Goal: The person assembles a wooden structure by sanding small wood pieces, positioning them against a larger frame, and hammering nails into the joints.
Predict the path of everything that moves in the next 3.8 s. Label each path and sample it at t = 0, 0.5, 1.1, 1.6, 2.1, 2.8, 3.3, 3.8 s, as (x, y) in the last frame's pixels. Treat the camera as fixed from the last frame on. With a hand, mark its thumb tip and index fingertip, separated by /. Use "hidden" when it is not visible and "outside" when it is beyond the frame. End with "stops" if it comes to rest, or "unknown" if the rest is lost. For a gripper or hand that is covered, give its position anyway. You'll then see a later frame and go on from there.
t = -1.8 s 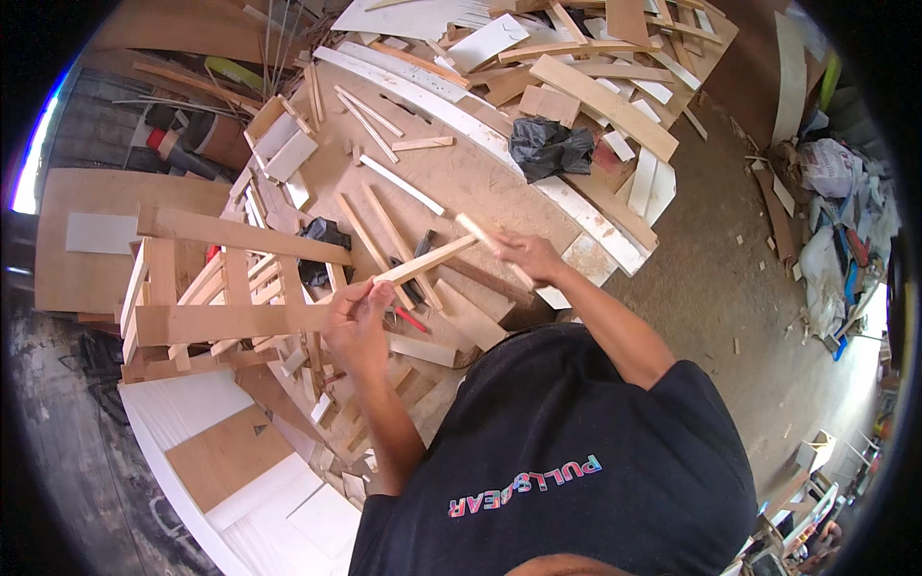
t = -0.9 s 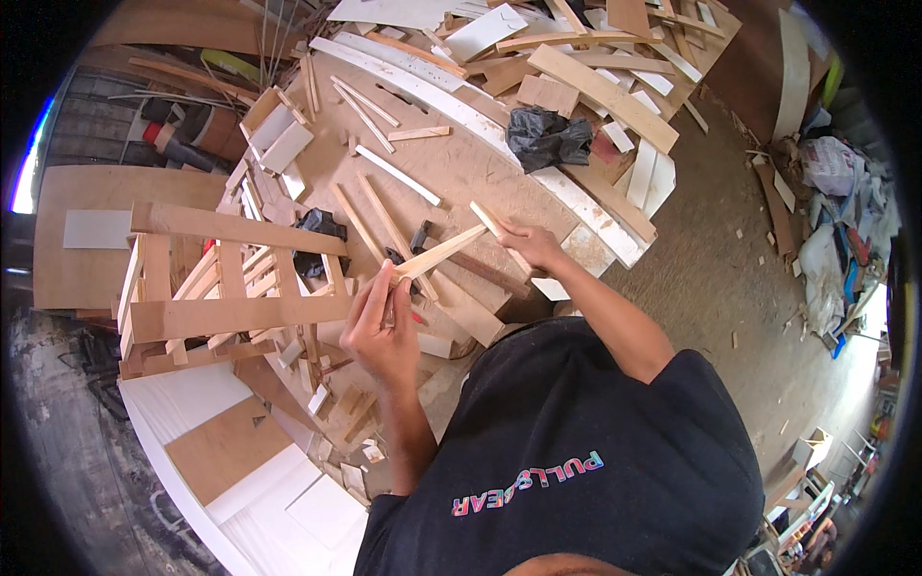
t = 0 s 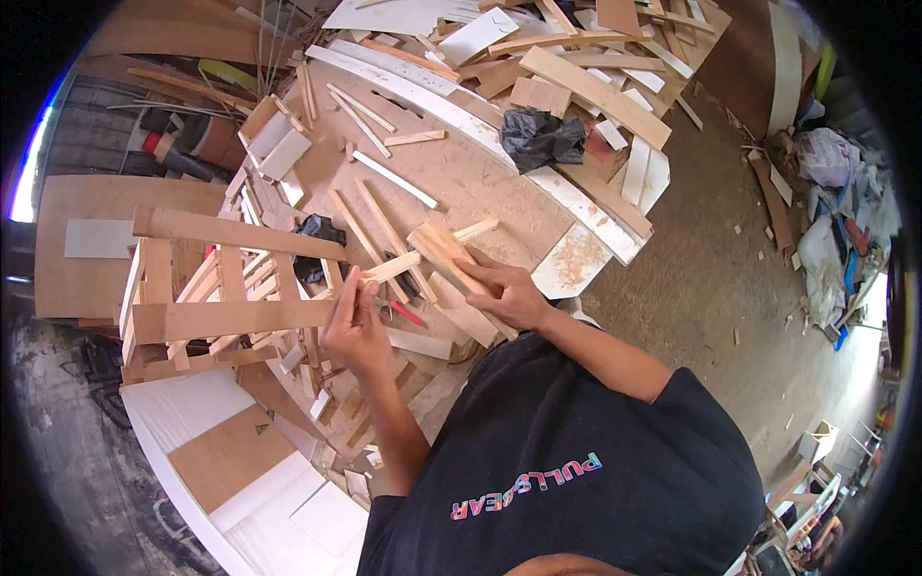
thin wooden slat: (418, 256) (416, 260) (421, 260) (422, 266) (426, 258) (383, 324) (391, 383) (352, 401)
wooden sanding block: (452, 262) (482, 240) (460, 234) (443, 246) (450, 241) (512, 224) (508, 241) (508, 241)
left hand: (370, 285)/(356, 269) (355, 284)/(355, 299) (351, 296)/(355, 308) (364, 288)/(361, 296) (365, 283)/(374, 299) (335, 382)/(345, 380) (342, 462)/(370, 471) (300, 443)/(314, 457)
right hand: (476, 284)/(474, 248) (470, 271)/(470, 240) (467, 267)/(463, 234) (453, 281)/(448, 244) (460, 275)/(457, 243) (512, 255)/(511, 222) (456, 308)/(445, 273) (419, 365)/(403, 348)

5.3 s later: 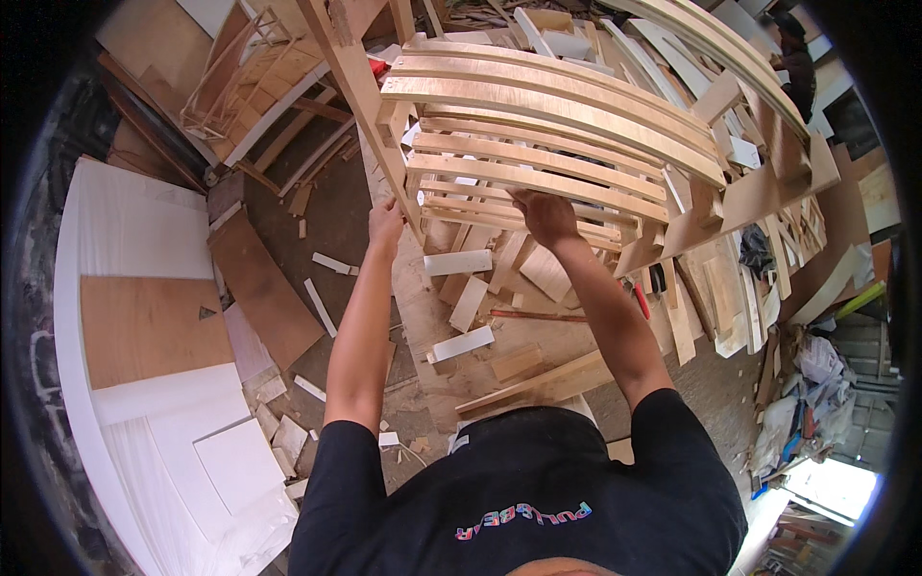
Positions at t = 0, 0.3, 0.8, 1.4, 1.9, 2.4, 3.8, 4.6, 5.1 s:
thin wooden slat: (497, 206) (503, 208) (507, 209) (503, 193) (511, 199) (516, 202) (523, 200) (517, 200) (515, 208)
left hand: (405, 198)/(412, 196) (419, 187)/(412, 179) (426, 182)/(415, 172) (423, 180)/(418, 174) (423, 169)/(421, 167) (424, 174)/(423, 174) (576, 212)/(578, 203) (573, 212)/(574, 209) (569, 215)/(568, 211)
right hand: (515, 203)/(512, 189) (524, 204)/(521, 191) (521, 201)/(513, 189) (518, 201)/(511, 190) (517, 203)/(510, 190) (533, 208)/(526, 190) (616, 223)/(623, 205) (609, 214)/(611, 195) (637, 241)/(643, 229)

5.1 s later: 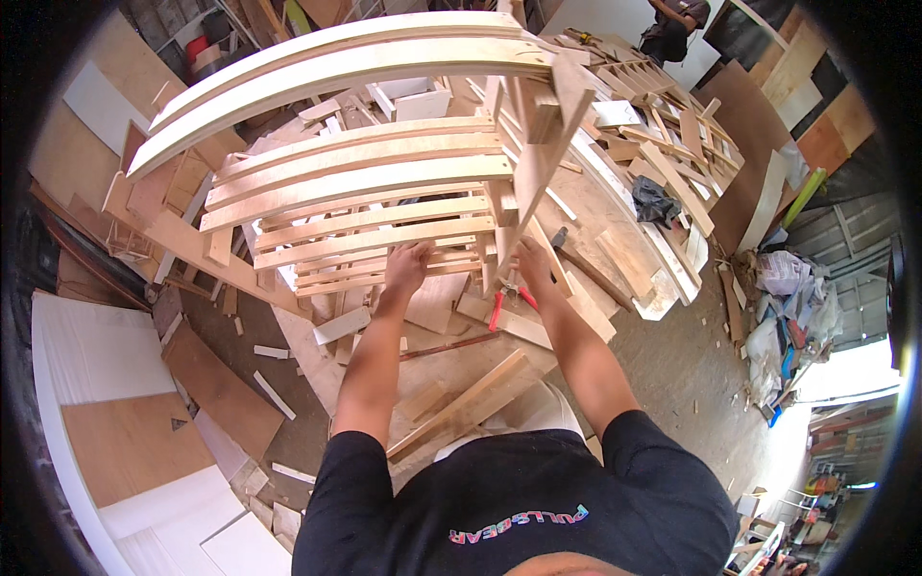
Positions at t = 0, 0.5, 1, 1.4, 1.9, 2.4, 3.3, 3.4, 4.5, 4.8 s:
hammer with wooden handle: (588, 269) (588, 269) (542, 255) (533, 253) stops
left hand: (434, 249)/(434, 245) (450, 259)/(437, 242) (467, 273)/(449, 239) stops
right hand: (515, 248)/(521, 233) (581, 267)/(591, 258) (536, 260)/(526, 243) (529, 254)/(519, 242) stops

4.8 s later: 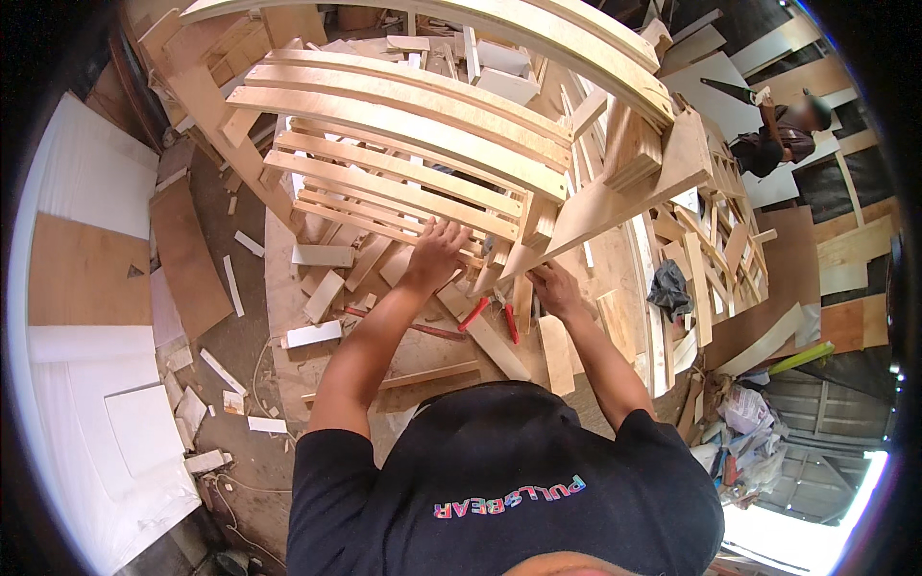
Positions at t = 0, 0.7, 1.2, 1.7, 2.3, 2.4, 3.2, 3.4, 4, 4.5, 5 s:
thin wooden slat: (392, 206) (392, 210) (394, 209) (393, 206) (393, 206) (395, 206) (385, 207) (392, 205) (423, 222) (425, 223) (395, 222)
hammer with wooden handle: (533, 274) (531, 274) (535, 269) (540, 294) (527, 279) (529, 280) (534, 329) (473, 375) (473, 314) (467, 305) (482, 367)
left hand: (463, 265)/(467, 230) (462, 263)/(468, 228) (462, 261)/(469, 229) (465, 269)/(474, 230) (468, 265)/(473, 227) (468, 264)/(474, 227) (464, 257)/(463, 226) (426, 238)/(428, 210) (411, 221)/(413, 207) (419, 227)/(415, 206) (486, 249)/(483, 239)
right hand: (532, 274)/(528, 261) (532, 274)/(527, 259) (531, 274)/(525, 251) (537, 271)/(526, 276) (523, 272)/(526, 275) (521, 275)/(525, 274) (524, 334)/(527, 339) (470, 372)/(467, 379) (462, 304)/(480, 307) (463, 293)/(491, 277) (468, 383)/(495, 364)

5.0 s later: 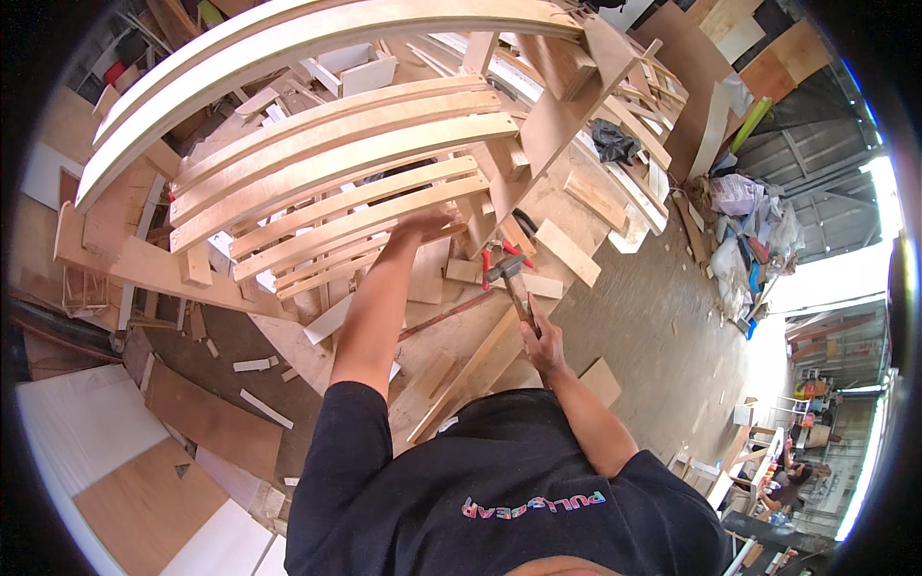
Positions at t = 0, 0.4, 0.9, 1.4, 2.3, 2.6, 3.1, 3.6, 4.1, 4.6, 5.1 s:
hammer with wooden handle: (523, 307) (545, 296) (539, 297) (546, 308) (537, 303) (536, 303) (536, 303) (529, 305) (528, 311) (502, 324) (465, 259)
left hand: (455, 215)/(444, 210) (455, 205)/(446, 199) (445, 196)/(441, 188) (411, 178)/(430, 171) (447, 210)/(439, 202) (449, 209)/(440, 197) (442, 209)/(435, 198) (446, 212)/(437, 200) (436, 216)/(430, 211) (427, 255)/(410, 220) (417, 251)/(410, 214)
right hand: (523, 327)/(531, 296) (544, 309)/(553, 283) (539, 309)/(546, 286) (544, 318)/(551, 299) (537, 312)/(543, 289) (537, 313)/(543, 289) (535, 310)/(544, 287) (528, 313)/(535, 289) (526, 328)/(532, 306) (506, 343)/(510, 319) (462, 267)/(470, 231)

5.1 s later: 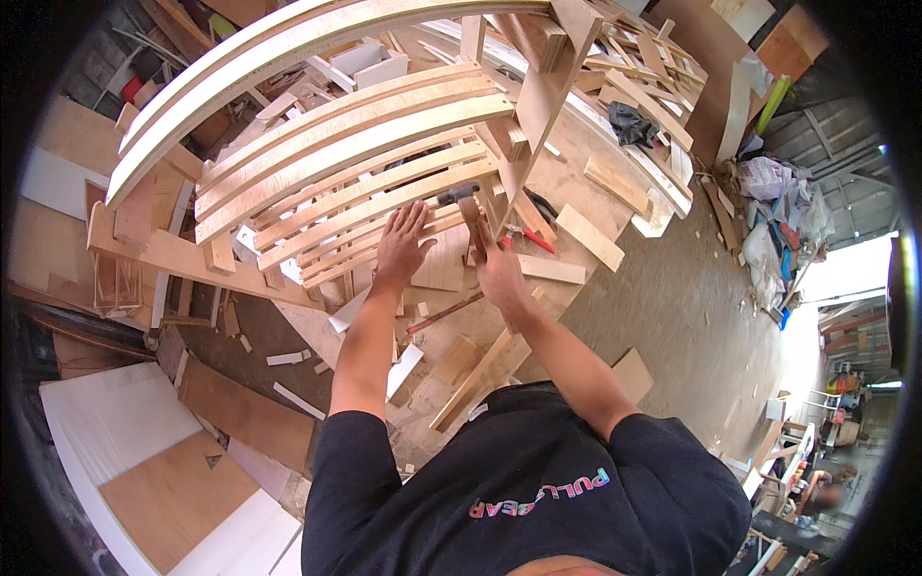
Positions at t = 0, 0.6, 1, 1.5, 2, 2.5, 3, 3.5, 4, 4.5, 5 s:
hammer with wooden handle: (480, 245) (478, 237) (480, 232) (480, 231) (485, 233) (484, 229) (478, 324) (465, 308) (479, 311) stops
thin wooden slat: hidden hidden hidden hidden hidden hidden hidden hidden (468, 166) (471, 190) (500, 171)
right hand: (477, 252)/(483, 216) (478, 237)/(479, 205) (475, 229)/(483, 197) (474, 228)/(479, 198) (482, 234)/(480, 200) (476, 231)/(480, 202) (482, 338)/(476, 309) (484, 300)/(479, 288) (474, 228)/(476, 190) (490, 239)/(486, 206) (527, 223)/(528, 220)

